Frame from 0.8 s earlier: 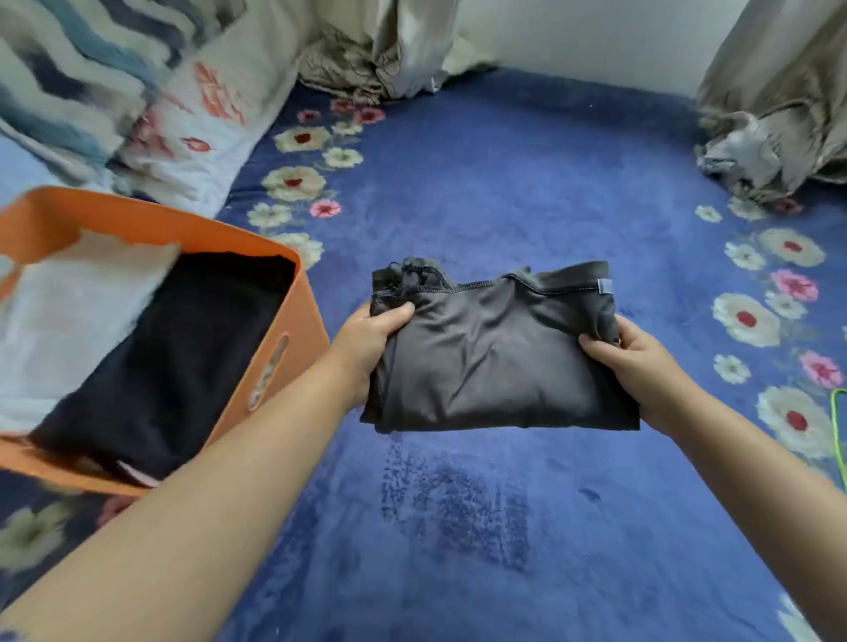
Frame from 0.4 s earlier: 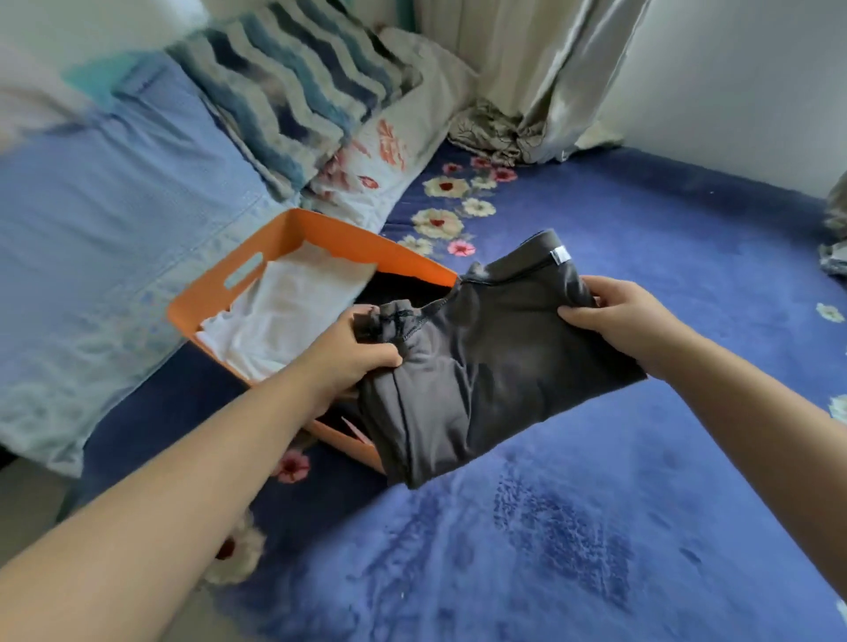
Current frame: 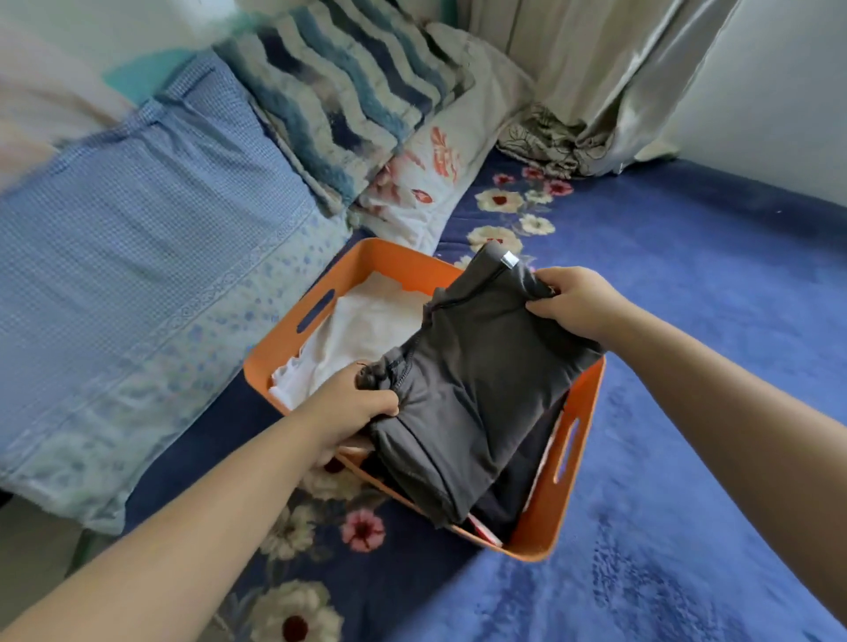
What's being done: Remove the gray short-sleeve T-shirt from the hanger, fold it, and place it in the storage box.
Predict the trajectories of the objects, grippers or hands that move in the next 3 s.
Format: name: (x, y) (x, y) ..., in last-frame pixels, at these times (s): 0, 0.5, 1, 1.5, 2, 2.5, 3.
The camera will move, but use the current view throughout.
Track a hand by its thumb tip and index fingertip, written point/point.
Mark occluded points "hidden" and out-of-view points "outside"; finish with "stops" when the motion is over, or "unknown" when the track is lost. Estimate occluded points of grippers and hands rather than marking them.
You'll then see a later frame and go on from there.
folded gray T-shirt: (474, 377) (378, 349) (372, 349) (360, 351) (361, 355) (362, 357) (363, 365)
left hand: (405, 410)/(400, 387) (307, 361)/(301, 344) (293, 360)/(295, 325) (397, 382)/(352, 336) (396, 394)/(351, 351) (368, 365)/(325, 337) (379, 380)/(319, 359)
right hand: (528, 300)/(528, 290) (421, 279)/(421, 275) (413, 286)/(417, 272) (374, 311)/(369, 293) (372, 314)/(362, 305) (376, 309)/(379, 283) (387, 309)/(389, 288)

